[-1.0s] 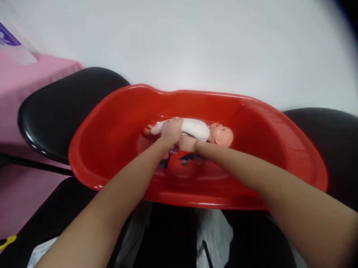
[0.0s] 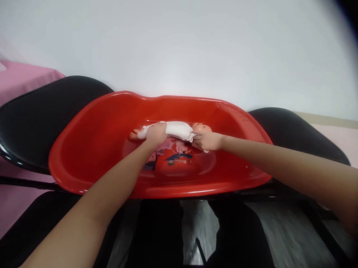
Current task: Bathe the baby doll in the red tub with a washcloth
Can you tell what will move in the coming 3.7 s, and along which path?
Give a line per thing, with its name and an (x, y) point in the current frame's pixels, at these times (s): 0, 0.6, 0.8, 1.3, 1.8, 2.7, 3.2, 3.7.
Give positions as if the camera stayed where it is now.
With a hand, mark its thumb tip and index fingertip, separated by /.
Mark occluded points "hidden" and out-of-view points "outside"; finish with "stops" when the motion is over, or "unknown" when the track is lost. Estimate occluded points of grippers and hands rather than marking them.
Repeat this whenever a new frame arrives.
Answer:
baby doll in white: (173, 130) (173, 132) (173, 132) (174, 132) (174, 132) (173, 137) (171, 137) (170, 137)
white patterned washcloth: (198, 141) (199, 141) (197, 143) (190, 147) (189, 152) (185, 165) (171, 151) (169, 144)
left hand: (166, 130)/(165, 128) (166, 131)/(164, 128) (166, 131)/(164, 129) (165, 132)/(165, 129) (164, 132)/(165, 130) (166, 143)/(168, 142) unknown
right hand: (196, 144)/(194, 145) (201, 146)/(194, 144) (197, 152)/(193, 150) (191, 158)/(191, 158) (169, 148)/(164, 146) (190, 161)/(182, 160) (176, 142)/(174, 140) (174, 136)/(173, 138)

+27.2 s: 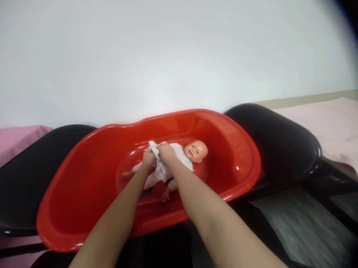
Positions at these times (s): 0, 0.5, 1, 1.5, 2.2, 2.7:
baby doll in white: (170, 162) (170, 163) hidden hidden (177, 174) (177, 174)
white patterned washcloth: (158, 164) (156, 163) (112, 188) (163, 224) outside outside
right hand: (161, 151)/(159, 152) (157, 148)/(154, 148) (123, 178)/(120, 180) (175, 206)/(166, 196) outside outside

